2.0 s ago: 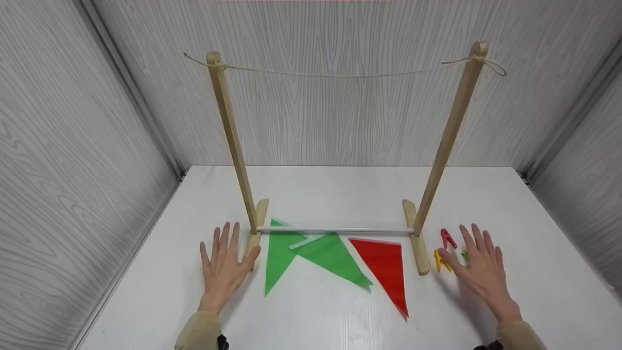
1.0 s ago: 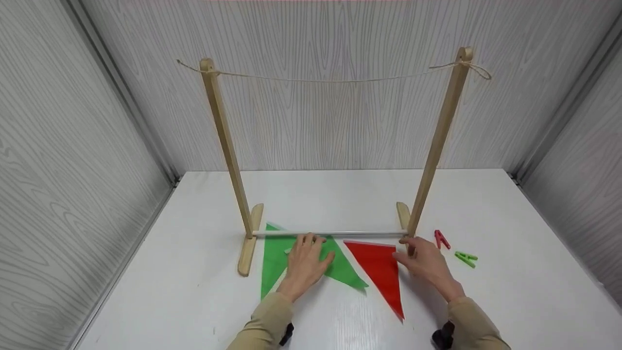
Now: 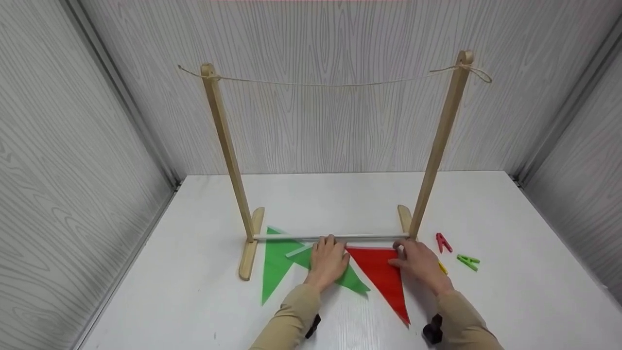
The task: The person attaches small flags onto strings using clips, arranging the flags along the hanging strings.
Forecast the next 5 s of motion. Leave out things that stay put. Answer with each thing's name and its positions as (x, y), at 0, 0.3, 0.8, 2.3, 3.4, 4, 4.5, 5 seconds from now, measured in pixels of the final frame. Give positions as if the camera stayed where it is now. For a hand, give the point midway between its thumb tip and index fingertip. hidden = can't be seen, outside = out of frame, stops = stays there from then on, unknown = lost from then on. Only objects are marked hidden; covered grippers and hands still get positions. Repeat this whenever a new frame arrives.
red triangular flag: (384, 272) (386, 272) (391, 273) (380, 255) (377, 254) (373, 243) (372, 222) (379, 201)
green clip: (467, 261) (467, 261) (467, 261) (467, 261) (469, 260) (457, 242) (448, 215) (442, 185)
left hand: (342, 247) (346, 246) (351, 245) (356, 233) (354, 232) (353, 219) (356, 197) (358, 175)
right hand: (387, 251) (390, 253) (392, 252) (452, 243) (466, 256) (457, 234) (447, 207) (444, 179)

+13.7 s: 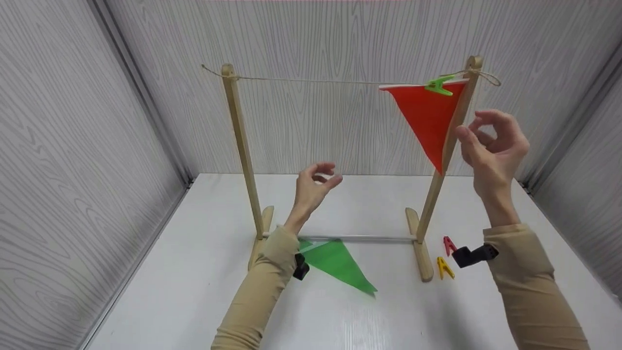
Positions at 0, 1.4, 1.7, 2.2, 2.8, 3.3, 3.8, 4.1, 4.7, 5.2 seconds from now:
green triangular flag: (335, 262) (335, 262) (335, 262) (335, 260) (335, 260) (337, 263) (341, 253) (338, 253) (338, 242) (339, 239)
left hand: (334, 168) (300, 242) (301, 244) (301, 245) (301, 246) (308, 242) (317, 233) (314, 227) (315, 221) (314, 219)
right hand: (459, 119) (354, 261) (352, 262) (353, 262) (353, 262) (354, 260) (358, 253) (362, 247) (411, 229) (452, 239)

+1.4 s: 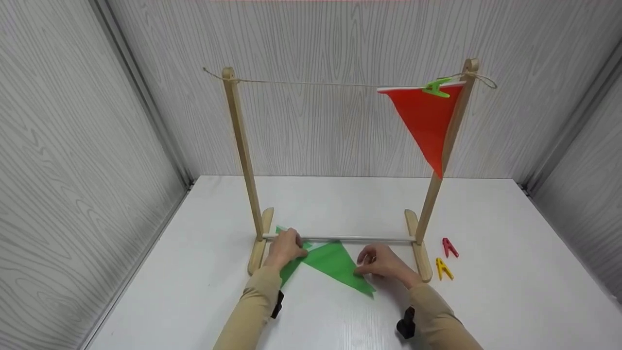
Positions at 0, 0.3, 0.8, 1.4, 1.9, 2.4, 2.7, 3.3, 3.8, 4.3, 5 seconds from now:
green triangular flag: (333, 262) (334, 263) (334, 261) (335, 261) (336, 264) (341, 255) (337, 254) (338, 243) stops
left hand: (299, 243) (301, 245) (301, 247) (301, 247) (308, 244) (316, 234) (314, 229) (314, 222) stops
right hand: (353, 262) (352, 264) (352, 263) (352, 264) (354, 262) (357, 254) (362, 249) (410, 230) (452, 240) (448, 246) (447, 247)

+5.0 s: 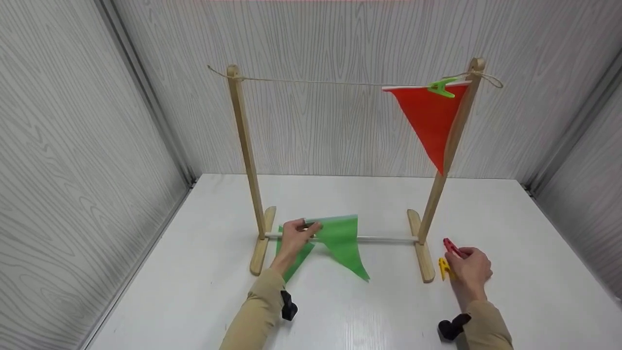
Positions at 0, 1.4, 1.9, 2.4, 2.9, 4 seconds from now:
green triangular flag: (341, 239) (343, 216) (343, 208) (342, 196) (341, 182) (345, 154)
red clip: (452, 247) (442, 227) (443, 226) (431, 216) (411, 199) (383, 132)
left hand: (316, 221) (315, 200) (313, 194) (312, 181) (311, 168) (311, 132)
right hand: (449, 247) (448, 221) (450, 221) (437, 209) (418, 192) (392, 123)

